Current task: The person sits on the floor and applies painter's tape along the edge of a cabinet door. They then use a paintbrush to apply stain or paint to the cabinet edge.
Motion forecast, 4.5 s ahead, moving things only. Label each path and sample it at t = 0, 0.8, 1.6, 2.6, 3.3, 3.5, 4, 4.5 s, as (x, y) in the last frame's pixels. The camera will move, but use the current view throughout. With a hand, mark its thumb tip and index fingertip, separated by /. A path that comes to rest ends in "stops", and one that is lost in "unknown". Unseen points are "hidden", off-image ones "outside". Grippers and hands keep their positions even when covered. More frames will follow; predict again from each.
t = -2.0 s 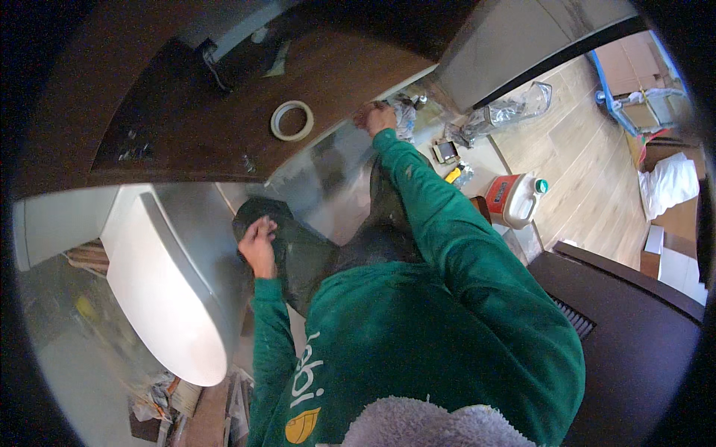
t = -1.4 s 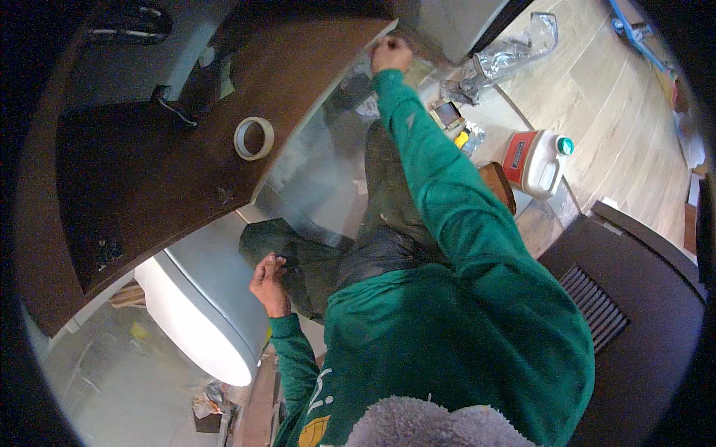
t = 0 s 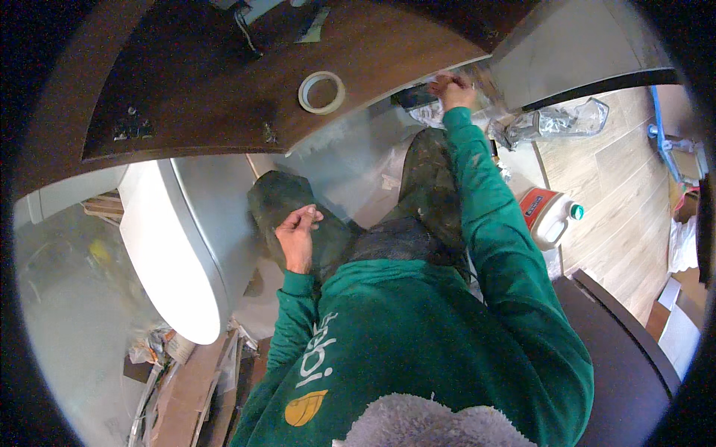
left hand: (310, 207)/(314, 206) (311, 210)/(316, 208) (336, 205)/(339, 204) (347, 197)/(348, 196) (356, 194)/(359, 192) (365, 193)/(366, 191) (458, 150)/(455, 142) (470, 167)/(471, 129)
right hand: (441, 75)/(438, 69) (370, 104)/(378, 99) (511, 207)/(507, 207) (508, 232)/(509, 232) (508, 232)/(507, 228) (509, 232)/(508, 230) (509, 234)/(507, 232) (509, 238)/(507, 240)

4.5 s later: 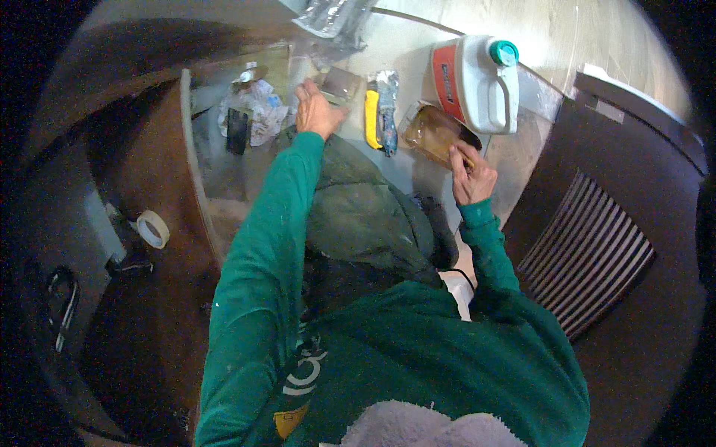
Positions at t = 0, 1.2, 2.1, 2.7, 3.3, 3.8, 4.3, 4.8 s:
thin wooden-handled paintbrush: (456, 153) (442, 142) (446, 124) (493, 148) (500, 162) (434, 284) (393, 326) (369, 346)
small square paint container with taped edges: (340, 85) (283, 189) (288, 258) (361, 164) (410, 184) (326, 267) (293, 296) (276, 294)
left hand: (348, 111)/(307, 79) (305, 194)/(253, 164) (314, 250)/(259, 237) (380, 176)/(331, 140) (422, 195)/(381, 147) (363, 256)/(283, 232) (334, 280)/(247, 264) (314, 275)/(234, 265)
right hand: (455, 146)/(456, 144) (446, 141)/(450, 135) (451, 121)/(451, 115) (527, 160)/(519, 154) (560, 188)/(543, 177) (487, 308)/(478, 292) (447, 344)/(433, 340) (427, 363)/(411, 365)

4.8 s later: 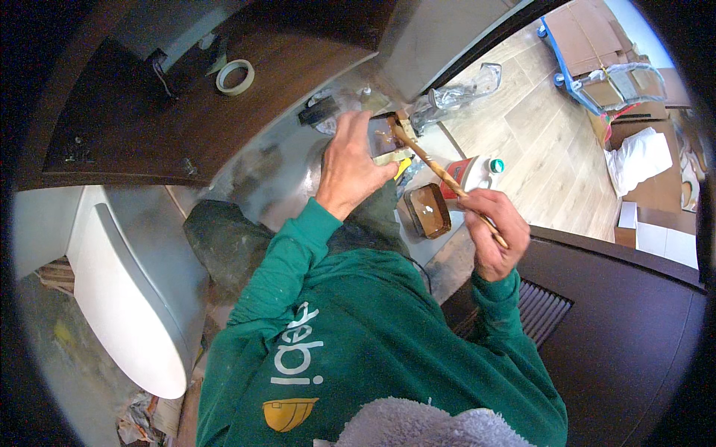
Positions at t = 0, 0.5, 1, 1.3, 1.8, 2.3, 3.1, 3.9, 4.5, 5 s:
thin wooden-handled paintbrush: (447, 179) (425, 179) (418, 181) (409, 171) (418, 164) (416, 166) (339, 125) (336, 122) (345, 111) (360, 99)
small square paint container with taped edges: (388, 135) (360, 128) (357, 125) (359, 125) (352, 125) (337, 129) (229, 230) (231, 230) (232, 225) (235, 221)
left hand: (393, 161)/(369, 109) (370, 155)/(339, 108) (366, 151)/(336, 105) (368, 152)/(337, 104) (361, 151)/(330, 105) (351, 154)/(315, 110) (250, 236)/(209, 226) (251, 238)/(210, 227) (252, 232)/(212, 221) (254, 230)/(214, 217)
right hand: (475, 214)/(471, 202) (458, 219)/(451, 206) (452, 225)/(441, 213) (444, 210)/(433, 198) (460, 192)/(448, 179) (464, 178)/(448, 170) (360, 135)/(355, 126) (356, 131)/(351, 122) (365, 121)/(360, 115) (381, 114)/(377, 107)

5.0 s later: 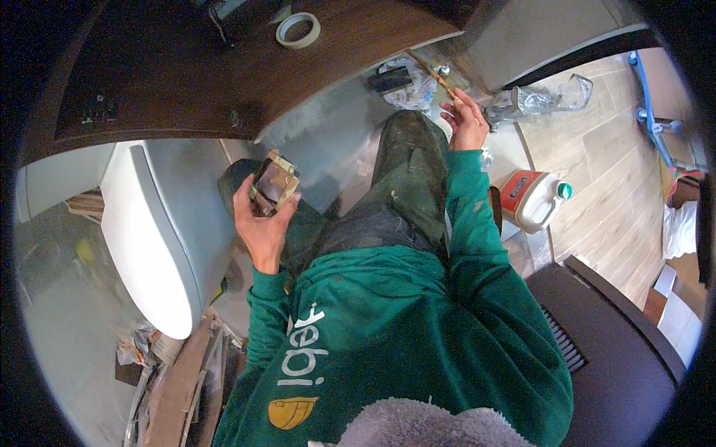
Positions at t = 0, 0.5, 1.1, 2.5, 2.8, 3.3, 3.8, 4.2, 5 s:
thin wooden-handled paintbrush: (437, 78) (438, 82) (425, 85) (411, 98) (408, 104) (448, 86) (476, 77) (475, 71) (461, 78)
small square paint container with taped edges: (274, 183) (279, 177) (281, 176) (285, 180) (286, 175) (288, 171) (292, 163) stops
left hand: (293, 196)/(253, 175) (297, 190)/(258, 168) (299, 188)/(259, 167) (303, 193)/(263, 170) (303, 189)/(264, 166) (305, 185)/(266, 163) (309, 177)/(273, 151) stops
right hand: (457, 101)/(454, 91) (453, 104)/(452, 95) (441, 105)/(440, 95) (428, 116)/(425, 105) (421, 117)/(416, 107) (461, 99)/(458, 90) (488, 101)/(485, 93) (484, 91)/(484, 83) (469, 96)/(468, 86)

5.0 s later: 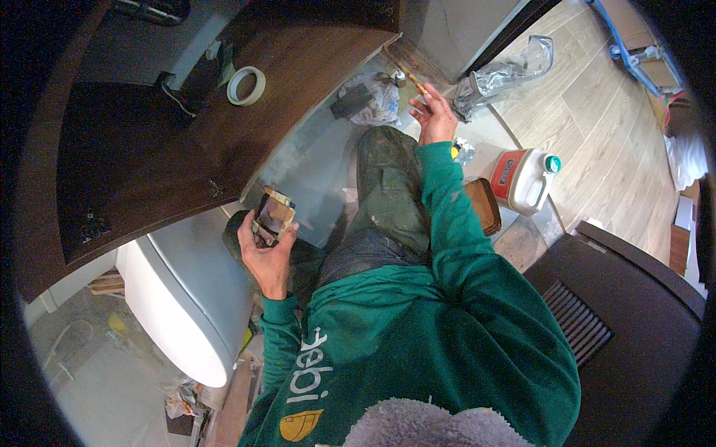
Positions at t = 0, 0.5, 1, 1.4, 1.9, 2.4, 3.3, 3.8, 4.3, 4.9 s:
right hand: (427, 97)/(424, 87) (441, 96)/(437, 87) (449, 110)/(437, 103) (441, 95)/(426, 89) (442, 92)/(430, 87) (442, 86)/(429, 81) (435, 90)/(421, 86) (440, 95)/(428, 91) (439, 92)/(425, 89) (437, 93)/(423, 89)

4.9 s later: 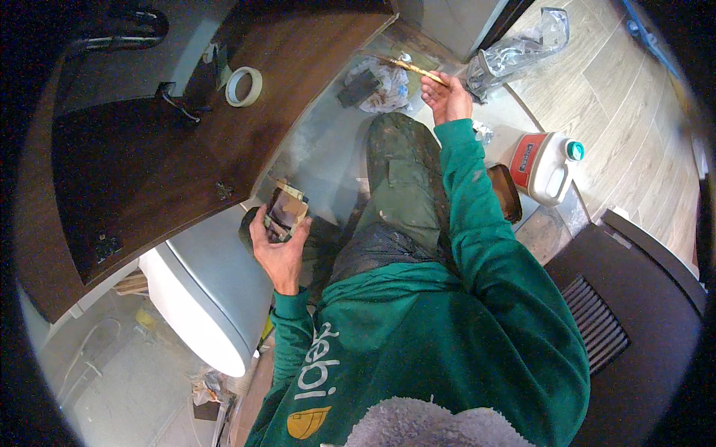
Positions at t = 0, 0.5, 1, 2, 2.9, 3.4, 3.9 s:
thin wooden-handled paintbrush: (412, 68) (421, 56) (452, 58) (248, 255) (338, 279) (409, 224) (373, 146)
small square paint container with taped edges: (285, 212) (286, 210) (290, 201) (237, 206) (249, 209) (203, 221) (170, 196)
left hand: (305, 220)/(266, 205) (304, 218)/(266, 203) (310, 211)/(270, 195) (265, 224)/(207, 193) (274, 231)/(221, 190) (233, 233)/(167, 208) (203, 208)/(133, 175)
right hand: (445, 75)/(430, 71) (454, 66)/(440, 62) (487, 82)/(473, 74) (250, 272)/(260, 250) (380, 321)/(374, 297) (487, 271)/(467, 246) (407, 163)/(404, 151)

